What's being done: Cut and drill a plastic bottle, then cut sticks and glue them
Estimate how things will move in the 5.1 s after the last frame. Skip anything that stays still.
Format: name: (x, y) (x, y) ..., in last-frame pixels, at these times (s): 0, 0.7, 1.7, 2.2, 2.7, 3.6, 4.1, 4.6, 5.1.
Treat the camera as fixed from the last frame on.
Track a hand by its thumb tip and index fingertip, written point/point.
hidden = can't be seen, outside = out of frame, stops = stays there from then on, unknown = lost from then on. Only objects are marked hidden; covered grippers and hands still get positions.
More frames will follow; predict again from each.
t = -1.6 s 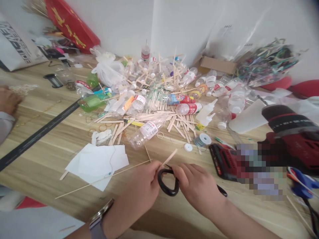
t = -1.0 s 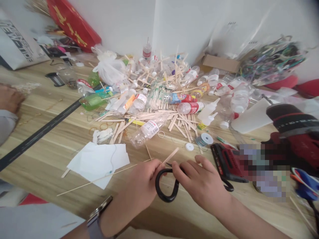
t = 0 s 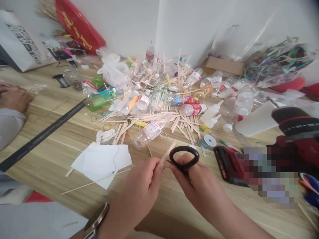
black scissors: (184, 165) (181, 180) (186, 187) (201, 176) (191, 192) (190, 193) (187, 191) (195, 178) (187, 178)
wooden popsicle stick: (167, 153) (169, 158) (176, 160) (185, 171) (180, 163) (173, 161) (174, 163) (176, 161) hidden
left hand: (160, 163)/(159, 176) (162, 175)/(169, 172) (169, 167)/(168, 188) (174, 176)/(166, 200) (174, 170)/(174, 193) (168, 170)/(167, 187) (170, 177)/(174, 188) (168, 181)/(173, 175) unknown
right hand: (173, 163)/(174, 168) (181, 168)/(176, 175) (185, 170)/(178, 167) (179, 180)/(183, 193) (188, 172)/(182, 176) (192, 175)/(181, 174) (192, 178)/(181, 176) (182, 172)/(181, 182) (179, 171)/(176, 178)

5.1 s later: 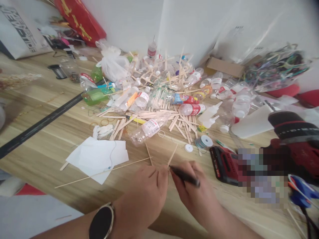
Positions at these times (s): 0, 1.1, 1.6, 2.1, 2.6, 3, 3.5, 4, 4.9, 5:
black scissors: (183, 175) (202, 182) stops
wooden popsicle stick: hidden (167, 188) (178, 172) (176, 173) (175, 172) (174, 172) (171, 174) (187, 167) (176, 209) (185, 205)
wooden popsicle stick: (150, 155) (150, 155) (156, 158) (174, 182) (178, 183) (178, 184) (180, 189) (178, 189) (172, 190) (180, 204)
long thin bamboo skewer: (104, 173) (104, 173) (107, 177) (113, 200) (117, 203) (117, 204) (118, 207) (117, 209) (111, 212) (111, 215)
right hand: (176, 168)/(173, 175) (174, 184)/(167, 191) (178, 177)/(174, 183) (175, 180)/(169, 188) (179, 182)/(175, 198) (178, 185)/(172, 195) (180, 190)/(170, 180) (188, 175)/(181, 171) (171, 199)/(166, 198) (172, 204)/(171, 206)

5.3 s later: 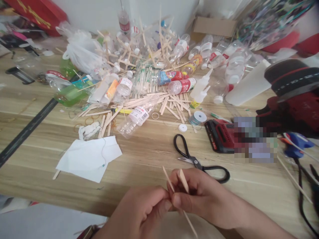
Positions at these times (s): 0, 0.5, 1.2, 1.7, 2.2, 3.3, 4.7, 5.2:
wooden popsicle stick: (184, 181) (180, 173) (213, 141) (178, 145) (183, 146) (169, 158) (163, 169) (156, 167)
wooden popsicle stick: (177, 198) (177, 201) (200, 168) (168, 162) (171, 163) (162, 158) stops
long thin bamboo skewer: (97, 225) (98, 227) (149, 172) (154, 171) (158, 173) (166, 167) (166, 169) (155, 165)
left hand: (173, 194)/(164, 222) (171, 206)/(179, 226) (151, 170)/(151, 186) (153, 168)/(158, 170) (157, 172)/(160, 176) (163, 167)/(167, 175) (162, 170)/(164, 181) (152, 164)/(152, 177)
right hand: (169, 199)/(180, 203) (170, 190)/(173, 205) (198, 146)/(201, 163) (166, 152)/(166, 159) (169, 157)/(168, 160) (166, 166)/(165, 179) (165, 180)/(156, 168) (172, 187)/(170, 194)

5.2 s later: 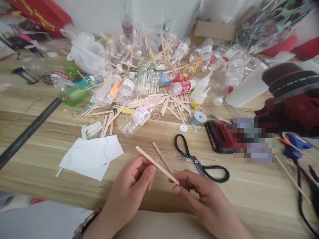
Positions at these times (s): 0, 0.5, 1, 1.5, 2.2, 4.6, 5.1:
wooden popsicle stick: (158, 165) (162, 177) (165, 178) (172, 184) (168, 179) hidden hidden
long thin bamboo skewer: (157, 163) (103, 210) (105, 207) (109, 203) (106, 211) hidden hidden
red and black cordless drill: (273, 109) (273, 109) (273, 109) (273, 109) (273, 109) (261, 93) (259, 90)
left hand: (154, 162)/(154, 174) (159, 173)/(156, 188) (162, 177)/(161, 192) (169, 184)/(168, 198) (163, 180)/(160, 197) unknown
right hand: (173, 184)/(171, 191) (172, 196)/(178, 210) (177, 195)/(178, 201) (179, 187)/(176, 196) (179, 184)/(172, 191) (229, 112)/(232, 112) (204, 104)/(207, 101)

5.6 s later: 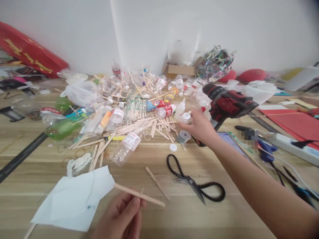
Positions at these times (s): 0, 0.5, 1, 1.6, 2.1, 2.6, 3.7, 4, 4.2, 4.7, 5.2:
wooden popsicle stick: hidden (154, 182) (159, 184) (164, 185) (162, 183) (163, 185) (163, 186) (164, 187) (165, 190) stops
long thin bamboo skewer: hidden (148, 236) (144, 232) (139, 228) (138, 224) (138, 224) (138, 226) (138, 228) (137, 229) (134, 230) hidden
glue bottle with yellow label: (185, 118) (242, 143) (209, 151) (203, 163) (199, 175) (197, 180) (194, 163) (191, 164) (189, 166) (189, 167) (187, 167)
right hand: (180, 123)/(185, 120) (254, 149)/(239, 148) (220, 153)/(217, 148) (212, 167)/(202, 154) (192, 187)/(193, 165) (190, 190)/(188, 169) (194, 160)/(187, 157) (192, 160)/(185, 159) (190, 161)/(182, 161) (188, 163)/(181, 162) (186, 164)/(179, 164)

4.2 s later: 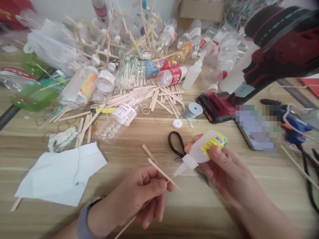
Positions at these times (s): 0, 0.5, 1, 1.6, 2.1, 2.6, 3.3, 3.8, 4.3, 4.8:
wooden popsicle stick: (166, 176) (169, 180) (166, 178) (167, 180) (176, 186) (165, 174) (166, 177) (166, 180) (169, 180) (169, 180)
long thin bamboo skewer: (128, 224) (123, 228) hidden hidden (120, 233) (125, 225) (128, 224) (130, 224) (129, 226) (130, 228)
glue bottle with yellow label: (204, 149) (203, 151) (202, 152) (201, 154) (216, 156) (245, 148) (237, 160) (231, 169) (222, 163) (222, 164)
left hand: (173, 179)/(170, 190) (173, 181)/(169, 195) (170, 180)/(168, 194) (174, 181)/(171, 197) (176, 182)/(174, 202) (175, 181)/(172, 195) (173, 180)/(168, 191) (174, 182)/(170, 193) (174, 181)/(168, 193) (173, 181)/(165, 196)
right hand: (210, 144)/(194, 143) (206, 148)/(192, 144) (204, 149)/(190, 147) (202, 153)/(188, 151) (226, 157)/(204, 146) (266, 149)/(230, 135) unknown

